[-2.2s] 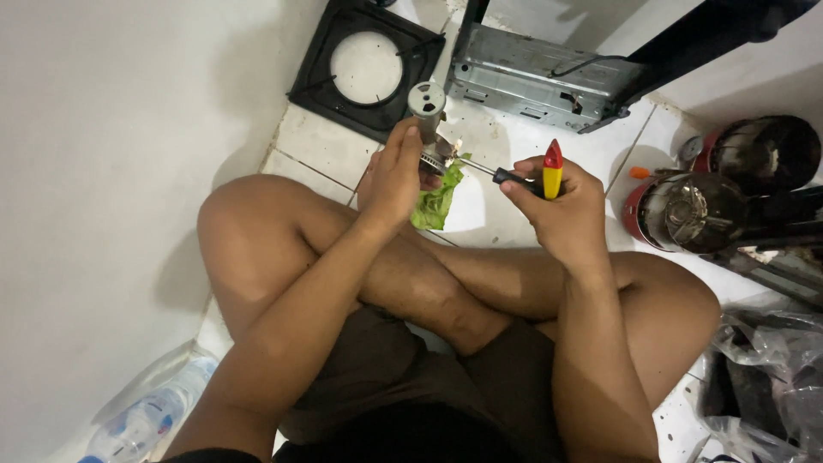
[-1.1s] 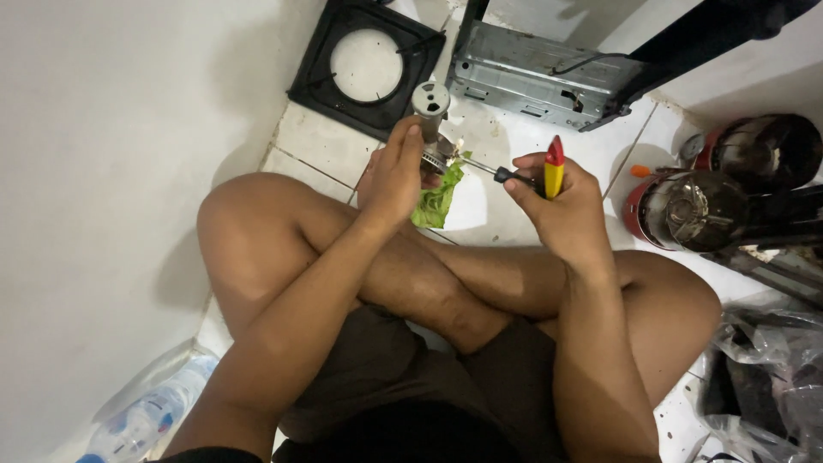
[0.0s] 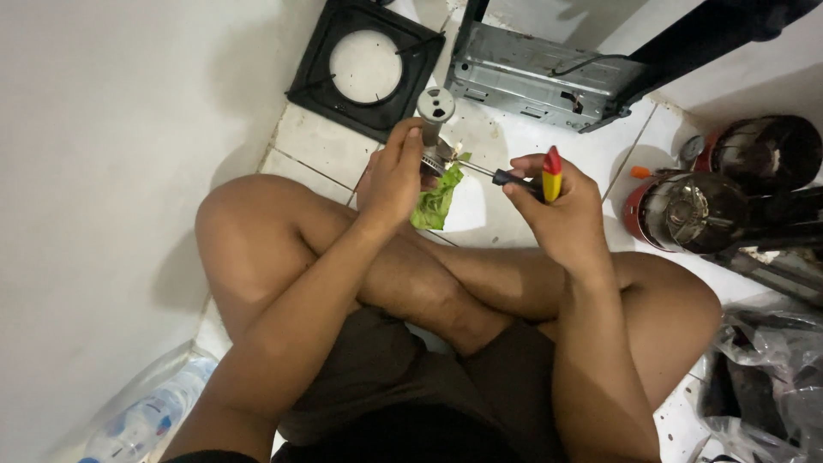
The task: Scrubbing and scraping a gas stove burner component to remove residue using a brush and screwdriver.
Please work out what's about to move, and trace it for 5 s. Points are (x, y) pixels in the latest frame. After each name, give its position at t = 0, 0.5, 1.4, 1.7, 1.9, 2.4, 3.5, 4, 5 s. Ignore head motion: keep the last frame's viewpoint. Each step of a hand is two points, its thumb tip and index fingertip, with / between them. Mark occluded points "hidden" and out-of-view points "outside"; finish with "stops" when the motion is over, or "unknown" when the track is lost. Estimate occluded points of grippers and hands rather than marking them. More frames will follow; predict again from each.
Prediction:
metal gas stove burner with tube: (433, 141) (430, 137) (434, 144) (439, 155) (445, 163) (449, 169) (454, 171) (449, 159) (450, 155)
black-handled screwdriver: (502, 177) (502, 178) (466, 189) stops
yellow paintbrush with red tip: (550, 192) (547, 189) (513, 164) (551, 167) (555, 166) (514, 176) (545, 161) (514, 176) (495, 200)
left hand: (411, 133)/(423, 123) (408, 128)/(416, 119) (454, 150)/(406, 104) (458, 172)/(434, 106) (457, 177)/(455, 117) (446, 182)/(458, 124) (474, 189)/(458, 135) (456, 181)/(448, 114) (451, 183)/(447, 116)
right hand: (509, 191)/(515, 165) (507, 186)/(516, 164) (502, 169)/(493, 164) (576, 138)/(530, 147) (584, 144)/(533, 145) (504, 166)/(491, 166) (542, 147)/(526, 149) (506, 166)/(496, 164) (469, 190)/(460, 198)

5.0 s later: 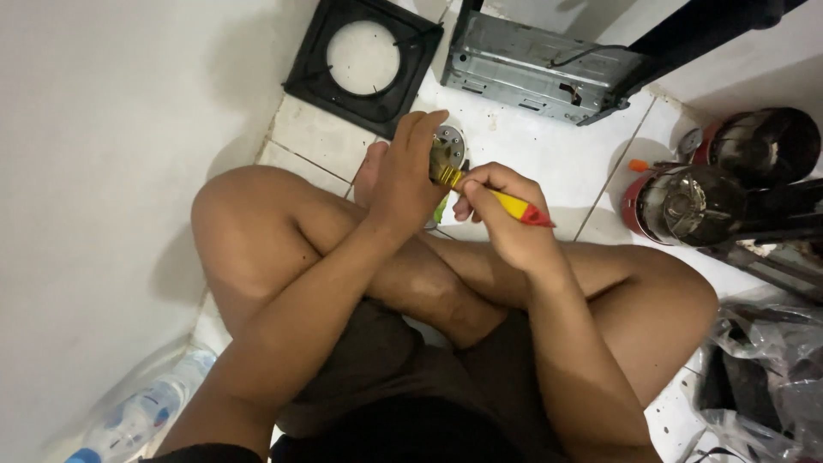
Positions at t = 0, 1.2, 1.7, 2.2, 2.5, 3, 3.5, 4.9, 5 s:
metal gas stove burner with tube: (447, 149) (450, 157) (449, 156) (449, 157) (449, 157) (451, 158) (458, 162) (470, 165) (470, 166)
yellow paintbrush with red tip: (492, 195) (508, 171) (522, 181) (505, 190) (506, 185) (549, 156) (479, 200) (431, 107) (431, 107)
left hand: (449, 178)/(444, 110) (453, 176)/(450, 116) (454, 175)/(448, 116) (453, 178)/(448, 118) (453, 175)/(448, 118) (454, 175)/(451, 118) (478, 184)/(466, 135) (473, 190)/(479, 134) (476, 186)/(479, 132)
right hand: (467, 185)/(458, 193) (497, 159)/(482, 162) (534, 149)/(494, 173) (494, 166)/(477, 191) (488, 168)/(478, 183) (538, 138)/(535, 140) (472, 211)/(478, 183) (482, 166)/(485, 136) (484, 163)/(482, 137)

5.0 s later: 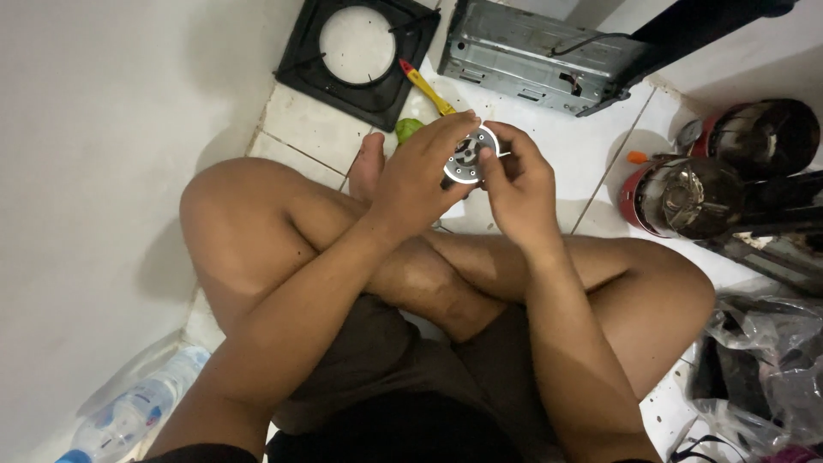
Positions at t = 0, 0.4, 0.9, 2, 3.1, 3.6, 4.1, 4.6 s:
metal gas stove burner with tube: (469, 156) (490, 141) (497, 139) (486, 133) (478, 130) (477, 127) (476, 130) (476, 133)
left hand: (475, 177)/(480, 120) (486, 174)/(447, 96) (472, 158)/(467, 140) (457, 145)/(456, 143) (463, 143)/(452, 144) (460, 137)/(450, 142) (464, 149)/(448, 143) (459, 149)/(448, 151)
right hand: (484, 153)/(483, 126) (521, 138)/(520, 118) (530, 139)/(532, 117) (517, 131)/(515, 114) (505, 136)/(510, 115) (491, 148)/(509, 110) (495, 148)/(507, 112) (488, 151)/(505, 121)

